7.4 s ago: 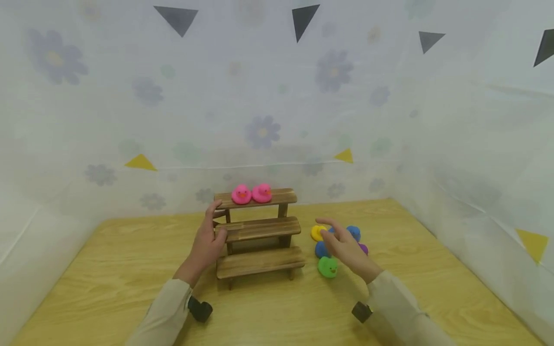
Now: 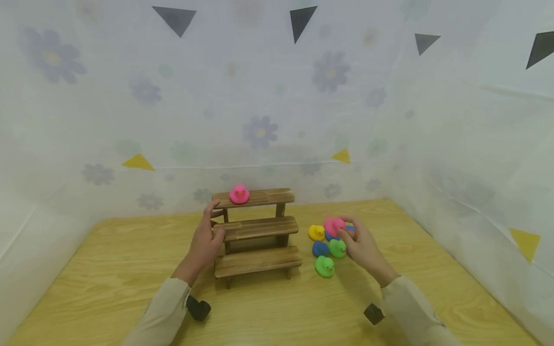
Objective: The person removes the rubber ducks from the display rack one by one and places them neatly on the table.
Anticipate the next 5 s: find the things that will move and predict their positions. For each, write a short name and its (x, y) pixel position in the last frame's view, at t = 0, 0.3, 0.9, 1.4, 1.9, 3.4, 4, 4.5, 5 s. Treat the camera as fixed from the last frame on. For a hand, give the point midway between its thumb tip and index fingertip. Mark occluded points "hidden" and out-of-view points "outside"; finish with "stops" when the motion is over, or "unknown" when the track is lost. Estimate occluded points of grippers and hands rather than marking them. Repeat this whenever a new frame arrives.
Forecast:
pink rubber duck: (334, 227) (337, 233) (342, 238) (343, 256) (345, 263) (345, 266) stops
right hand: (339, 224) (342, 232) (347, 238) (347, 256) (347, 263) (349, 269) (347, 260) (342, 254) (334, 250)

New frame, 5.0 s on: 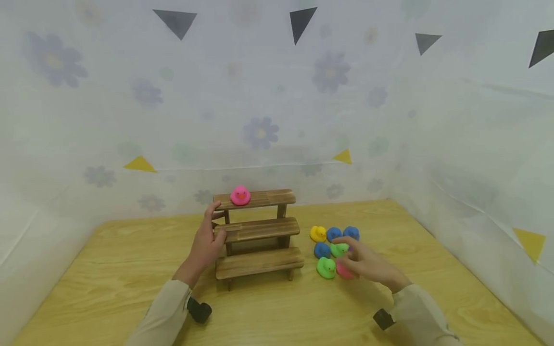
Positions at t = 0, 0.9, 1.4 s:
right hand: (335, 251) (316, 236) (302, 222)

